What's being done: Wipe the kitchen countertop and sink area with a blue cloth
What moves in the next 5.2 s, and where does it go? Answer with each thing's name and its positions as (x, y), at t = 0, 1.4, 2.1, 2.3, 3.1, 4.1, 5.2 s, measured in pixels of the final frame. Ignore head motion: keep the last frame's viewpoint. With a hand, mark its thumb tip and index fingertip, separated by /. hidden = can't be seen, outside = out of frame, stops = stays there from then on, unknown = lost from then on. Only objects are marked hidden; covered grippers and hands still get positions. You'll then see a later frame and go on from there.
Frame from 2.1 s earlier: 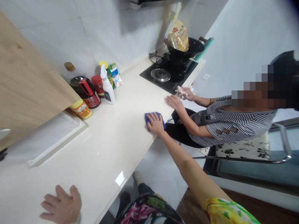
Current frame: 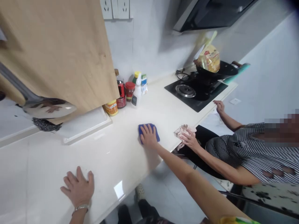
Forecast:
blue cloth: (149, 133) (131, 118) (133, 127) (133, 127) (133, 127) (143, 103) (134, 150)
white spray bottle: (137, 94) (137, 94) (138, 93) (138, 93) (128, 98) (131, 101) (131, 101)
right hand: (141, 135)/(141, 127) (125, 121)/(124, 115) (135, 101)/(142, 94) (134, 101)/(139, 98) (127, 109)/(131, 104) (137, 105)/(139, 101) (128, 157)/(128, 146)

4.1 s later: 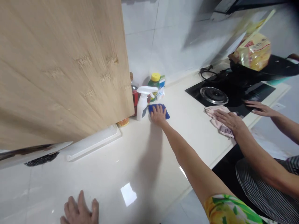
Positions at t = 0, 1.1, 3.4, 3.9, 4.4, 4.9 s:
blue cloth: (159, 111) (148, 179) outside outside outside (28, 205)
right hand: (152, 113)/(153, 107) (141, 184)/(141, 169) outside outside outside (32, 211)/(30, 196)

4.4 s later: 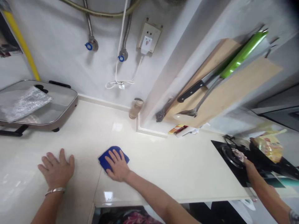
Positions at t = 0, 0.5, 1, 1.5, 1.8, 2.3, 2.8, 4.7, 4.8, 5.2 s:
blue cloth: (113, 159) (118, 132) (126, 134) (128, 164) (127, 163) (126, 164) (116, 146) hidden (107, 136) (129, 165)
right hand: (106, 172)/(105, 157) (112, 137)/(113, 129) (119, 136)/(122, 129) (118, 174)/(121, 159) (115, 174)/(119, 159) (150, 190)/(145, 182) (152, 187)/(148, 188) (148, 183)/(147, 182) (149, 183)/(147, 183) (151, 184)/(148, 186)

